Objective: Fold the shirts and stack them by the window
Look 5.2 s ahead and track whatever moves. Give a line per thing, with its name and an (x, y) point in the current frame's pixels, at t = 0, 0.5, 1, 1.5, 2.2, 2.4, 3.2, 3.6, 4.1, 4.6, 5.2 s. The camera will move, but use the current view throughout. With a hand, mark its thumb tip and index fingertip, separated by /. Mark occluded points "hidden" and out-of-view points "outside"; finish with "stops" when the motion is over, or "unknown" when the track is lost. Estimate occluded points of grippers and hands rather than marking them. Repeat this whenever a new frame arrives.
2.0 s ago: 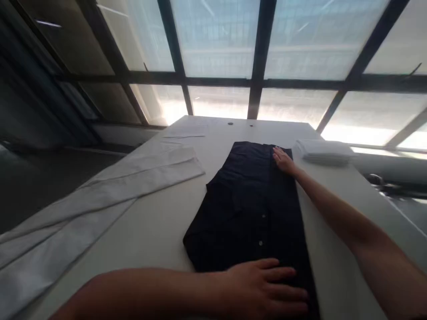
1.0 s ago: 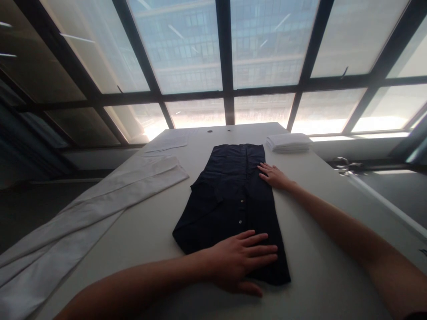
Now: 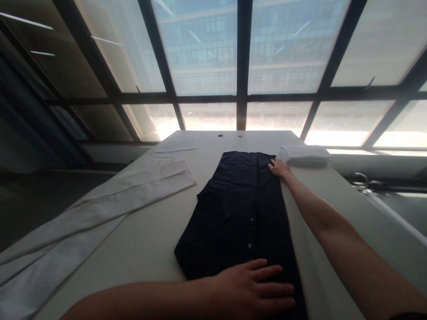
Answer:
dark navy button-up shirt: (243, 212) (243, 212) (243, 212) (243, 212) (243, 212) (243, 212) (242, 190) (245, 190) (253, 187) (251, 188) (252, 193)
left hand: outside/(298, 306) outside/(297, 305) outside/(299, 306) (281, 304)/(295, 272) (279, 295)/(288, 249) (257, 298)/(273, 269) (207, 199)/(206, 189) (214, 194)/(215, 183) (242, 203)/(251, 191) (242, 204)/(244, 191) (255, 230)/(255, 207)
right hand: (268, 163)/(272, 160) (257, 180)/(260, 174) (261, 170)/(264, 165) (263, 172)/(261, 165) (258, 195)/(258, 186) (258, 195)/(257, 186) (259, 196)/(257, 186) (259, 196)/(258, 186) (258, 196)/(257, 186) (258, 196)/(257, 186) (262, 199)/(257, 189)

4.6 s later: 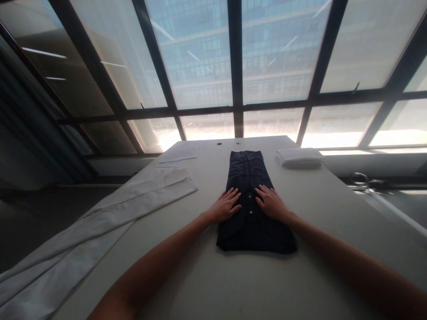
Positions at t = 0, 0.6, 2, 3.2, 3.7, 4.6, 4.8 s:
dark navy button-up shirt: (250, 191) (251, 196) (250, 191) (271, 192) (266, 191) stops
left hand: (241, 207)/(242, 194) (254, 230)/(253, 208) (232, 169)/(233, 164) (268, 198)/(274, 188) (245, 180)/(246, 174) (245, 186)/(243, 179) (236, 183)/(236, 177)
right hand: (256, 198)/(255, 189) (260, 201)/(255, 192) (251, 208)/(244, 195) (266, 198)/(272, 189) (268, 202)/(274, 191) (286, 205)/(286, 193) (286, 205)/(286, 193)

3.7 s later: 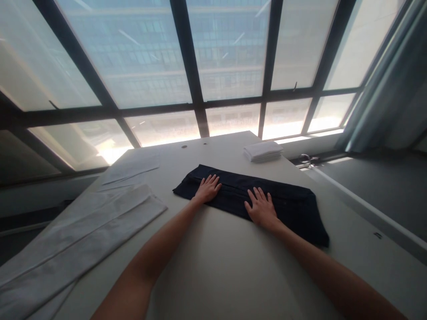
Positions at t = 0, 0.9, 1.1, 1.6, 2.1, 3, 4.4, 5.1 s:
dark navy button-up shirt: (244, 196) (245, 196) (245, 196) (245, 196) (245, 196) (245, 196) (245, 196) (254, 197)
left hand: (221, 184)/(220, 178) (222, 192)/(218, 184) (211, 191)/(211, 183) (200, 184)/(196, 178) (220, 194)/(221, 186) (220, 194)/(221, 186) (214, 192)/(212, 184) (200, 189)/(199, 184)
right hand: (246, 202)/(249, 190) (262, 200)/(260, 189) (262, 200)/(260, 189) (262, 201)/(260, 190) (262, 201)/(260, 191) (263, 202)/(260, 191) (291, 194)/(292, 186) (320, 189)/(320, 186)

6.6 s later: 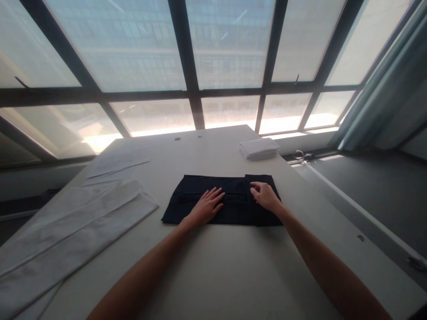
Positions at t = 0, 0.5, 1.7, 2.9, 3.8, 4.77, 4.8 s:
dark navy button-up shirt: (228, 200) (227, 199) (227, 199) (227, 199) (231, 200) (242, 200) (243, 200)
left hand: (223, 205)/(226, 194) (233, 199)/(235, 191) (262, 205)/(261, 190) (256, 198)/(261, 189) (188, 195)/(180, 186) (218, 191)/(222, 179) (223, 193)/(226, 181)
right hand: (252, 189)/(250, 183) (259, 190)/(258, 181) (273, 191)/(273, 183) (258, 212)/(260, 197) stops

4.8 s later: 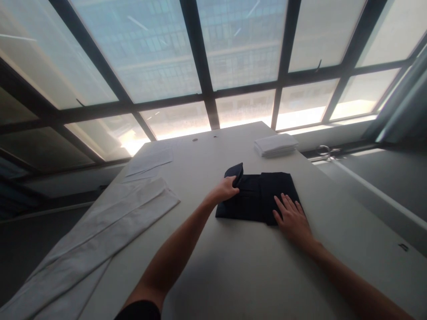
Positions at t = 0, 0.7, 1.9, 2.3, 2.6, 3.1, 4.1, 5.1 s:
dark navy button-up shirt: (258, 197) (259, 196) (258, 201) (260, 201) (257, 199) (245, 205) (237, 206) (238, 208)
left hand: (237, 190)/(240, 179) (246, 194)/(248, 183) (251, 209)/(251, 195) (253, 211)/(252, 196) (253, 210)/(252, 195) (240, 195)/(243, 188) (225, 188)/(230, 187) (236, 199)/(236, 188)
right hand: (276, 211)/(275, 197) (275, 211)/(273, 197) (296, 193)/(292, 188) (284, 189)/(280, 188) (277, 185)/(274, 177) (245, 189)/(244, 175) (240, 196)/(239, 185) (237, 183)/(239, 175)

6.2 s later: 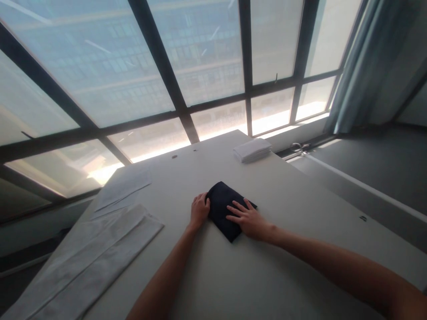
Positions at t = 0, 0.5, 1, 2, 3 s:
dark navy button-up shirt: (228, 209) (239, 197) (242, 201) (245, 194) (241, 194)
left hand: (208, 198)/(209, 193) (214, 206)/(210, 199) (221, 208)/(219, 214) (230, 210)/(229, 214) (220, 207)/(218, 196)
right hand: (239, 223)/(225, 218) (267, 194)/(261, 186) (257, 198)/(260, 201) (265, 185)/(261, 184) (259, 190)/(258, 182)

